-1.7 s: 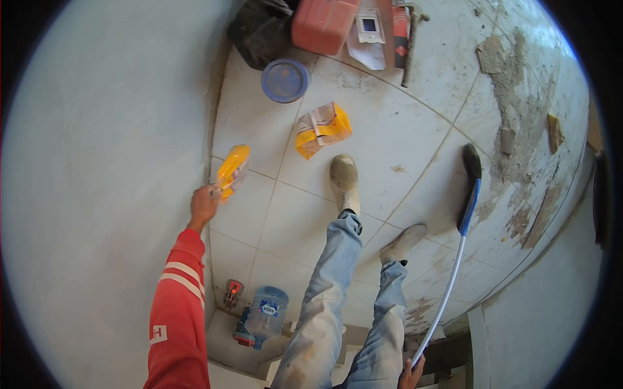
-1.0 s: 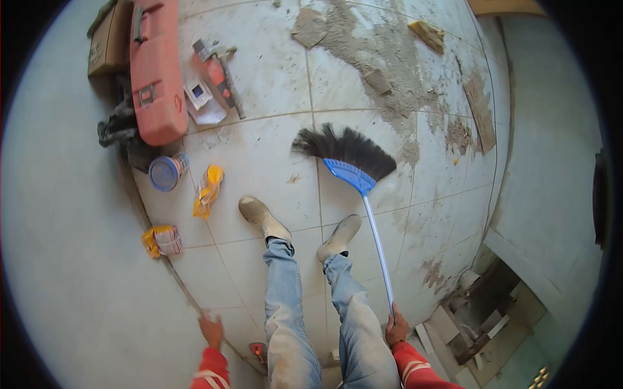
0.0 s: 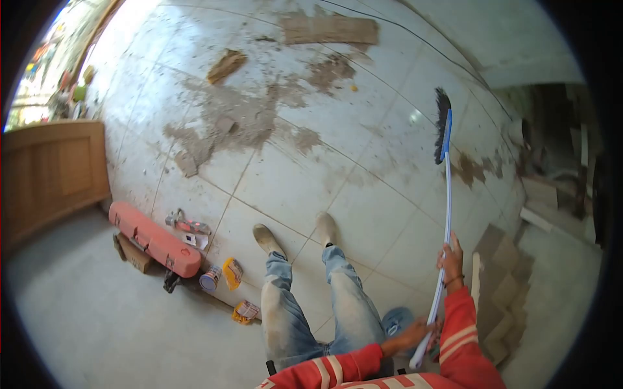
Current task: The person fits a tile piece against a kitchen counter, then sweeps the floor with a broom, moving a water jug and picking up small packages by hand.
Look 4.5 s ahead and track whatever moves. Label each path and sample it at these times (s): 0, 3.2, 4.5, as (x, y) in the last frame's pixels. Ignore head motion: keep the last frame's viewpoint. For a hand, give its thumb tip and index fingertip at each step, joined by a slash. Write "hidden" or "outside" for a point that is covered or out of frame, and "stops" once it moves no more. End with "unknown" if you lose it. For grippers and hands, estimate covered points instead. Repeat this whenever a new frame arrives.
blue broom with black bristles: (449, 199) (411, 59) (567, 166)
left hand: (436, 323)/(439, 323) (141, 30)/(154, 38) (552, 80)/(549, 80)
right hand: (444, 244)/(450, 231) (285, 51)/(303, 70) (575, 172)/(568, 174)

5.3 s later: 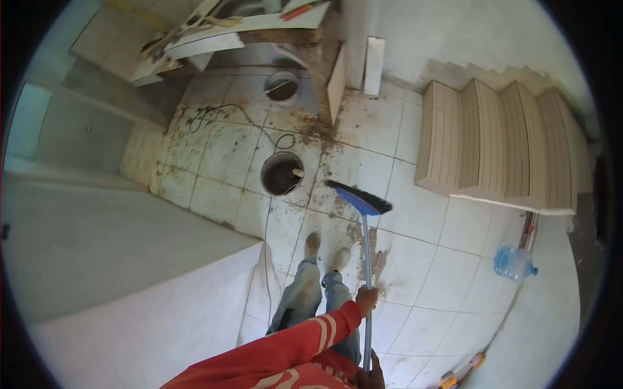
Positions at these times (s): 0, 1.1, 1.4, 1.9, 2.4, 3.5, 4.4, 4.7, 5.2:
blue broom with black bristles: (367, 253) (347, 194) (328, 165) (334, 164) (348, 222) (357, 325) (325, 311) (308, 287) (303, 300)
left hand: (378, 288)/(375, 292) (347, 232)/(341, 227) (326, 187)/(321, 183) (335, 189)/(329, 186) (348, 259)/(341, 251) (353, 357)/(346, 347) (328, 342)/(320, 334) (313, 323)/(305, 315) (309, 302)/(297, 297)
right hand: (356, 368)/(363, 352) (341, 274)/(348, 267) (322, 224)/(328, 216) (333, 233)/(338, 224) (341, 299)/(348, 292) outside (321, 383)/(326, 376) (305, 369)/(309, 361) (314, 348)/(316, 338)

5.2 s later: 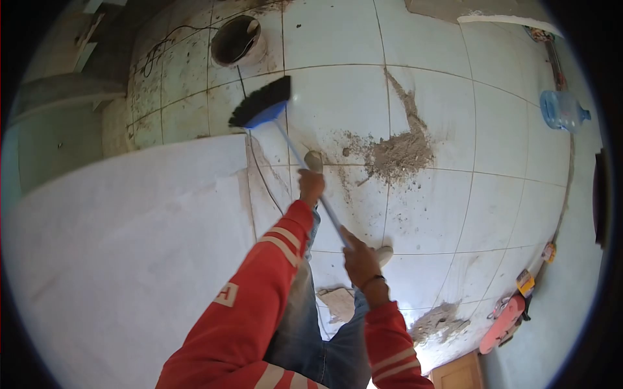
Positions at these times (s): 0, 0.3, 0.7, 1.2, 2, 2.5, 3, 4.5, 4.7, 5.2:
blue broom with black bristles: (301, 163) (386, 243) (340, 221) (386, 283) (437, 181) (417, 290) (401, 276) (287, 180) (280, 204) (283, 222)
black power cable: (253, 151) (253, 151) (253, 151) (253, 151) (253, 151) (253, 151) (253, 151) (256, 204) (233, 221) (216, 253)
left hand: (318, 173)/(297, 173) (405, 274)/(385, 265) (355, 245)/(341, 238) (401, 327)/(390, 319) (299, 325)/(297, 321) (300, 335)/(298, 331) (269, 251)/(266, 246) (259, 227)/(261, 229) (239, 248)/(243, 251) (223, 286)/(227, 287)
right hand: (346, 251)/(344, 228) (419, 345)/(422, 330) (376, 325)/(377, 309) (404, 383)/(408, 373) (446, 260)/(451, 241) (410, 365)/(424, 353) (399, 319)/(406, 308) (299, 212)/(297, 198) (293, 244)/(295, 229) (302, 254)/(300, 239)

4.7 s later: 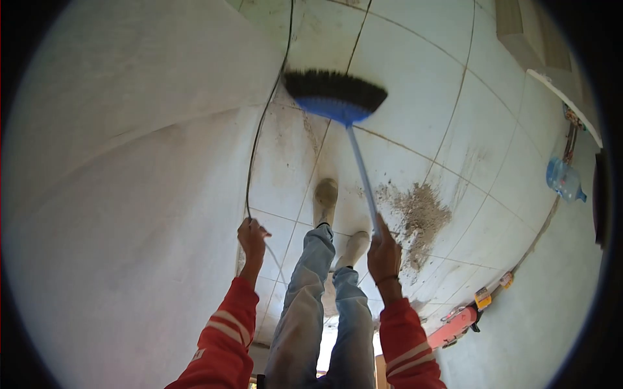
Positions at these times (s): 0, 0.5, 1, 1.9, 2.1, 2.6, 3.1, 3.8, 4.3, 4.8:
blue broom with black bristles: (364, 175) (359, 201) (359, 218) (336, 254) (340, 221) (340, 222) (352, 241) (347, 235) (351, 259) (375, 274)
black power cable: (250, 175) (235, 249) (227, 272) (220, 252) (223, 237) (231, 232) (232, 228) (233, 233) (239, 235) (271, 129)
left hand: (255, 221)/(261, 226) (241, 291)/(247, 293) (230, 320)/(237, 322) (216, 320)/(223, 323) (216, 315)/(223, 317) (221, 317)/(228, 320) (223, 321)/(227, 324) (226, 323)/(231, 325) (231, 323)/(231, 318) (231, 309)/(219, 295)
right hand: (376, 239)/(381, 218) (375, 252)/(377, 231) (378, 266)/(380, 244) (357, 303)/(358, 284) (360, 266)/(361, 246) (353, 268)/(355, 249) (376, 284)/(375, 267) (372, 278)/(370, 259) (372, 304)/(373, 288) (378, 332)/(384, 317)

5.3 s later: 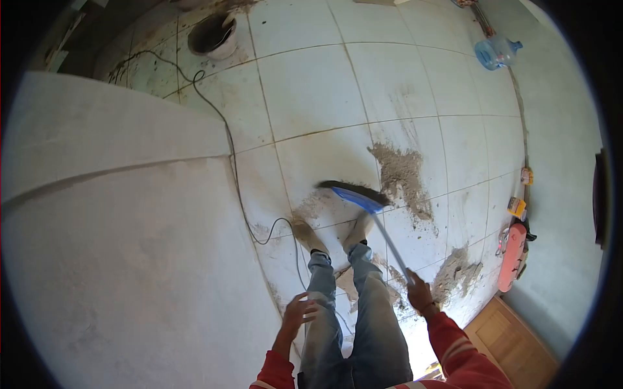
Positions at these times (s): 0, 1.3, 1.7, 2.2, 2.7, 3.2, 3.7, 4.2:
blue broom with black bristles: (389, 242) (461, 240) (454, 252) (442, 135) (439, 106) (485, 147) (479, 137) (507, 185)
left hand: (308, 300)/(309, 294) (454, 281)/(448, 274) (444, 277)/(435, 269) (437, 194)/(429, 188) (439, 141)/(425, 135) (499, 192)/(492, 188) (470, 164)/(463, 153) (505, 242)/(499, 230)
right hand: (411, 284)/(409, 268) (480, 320)/(472, 308) (470, 306)/(464, 297) (501, 236)/(485, 220) (484, 170)/(471, 163) (508, 252)/(505, 236) (502, 193)/(499, 180) (524, 269)/(520, 260)

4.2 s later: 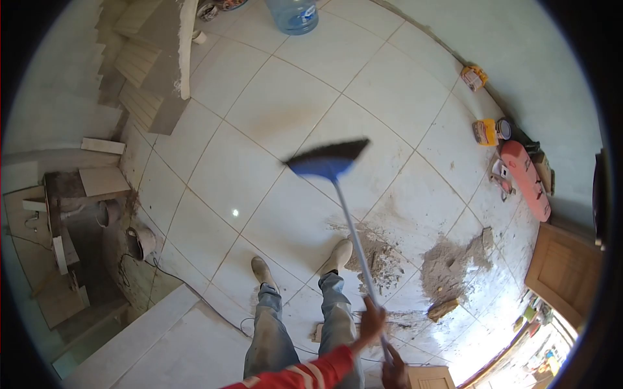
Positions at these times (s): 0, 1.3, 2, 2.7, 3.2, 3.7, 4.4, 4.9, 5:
blue broom with black bristles: (352, 229) (191, 146) (161, 174) (209, 230) (293, 296) (220, 333) (229, 359) (305, 355) (309, 358)
left hand: (383, 308)/(367, 296) (214, 159)/(207, 160) (184, 190)/(180, 191) (243, 240)/(229, 245) (347, 324)/(335, 321) (243, 331)/(239, 331) (245, 362)/(242, 361) (328, 360)/(323, 357) (334, 367)/(329, 363)
right hand: (389, 363)/(389, 345) (213, 188)/(211, 173) (196, 231)/(187, 213) (256, 278)/(247, 262) (372, 382)/(365, 369) (261, 371)/(253, 361) (247, 383)/(248, 380) outside outside

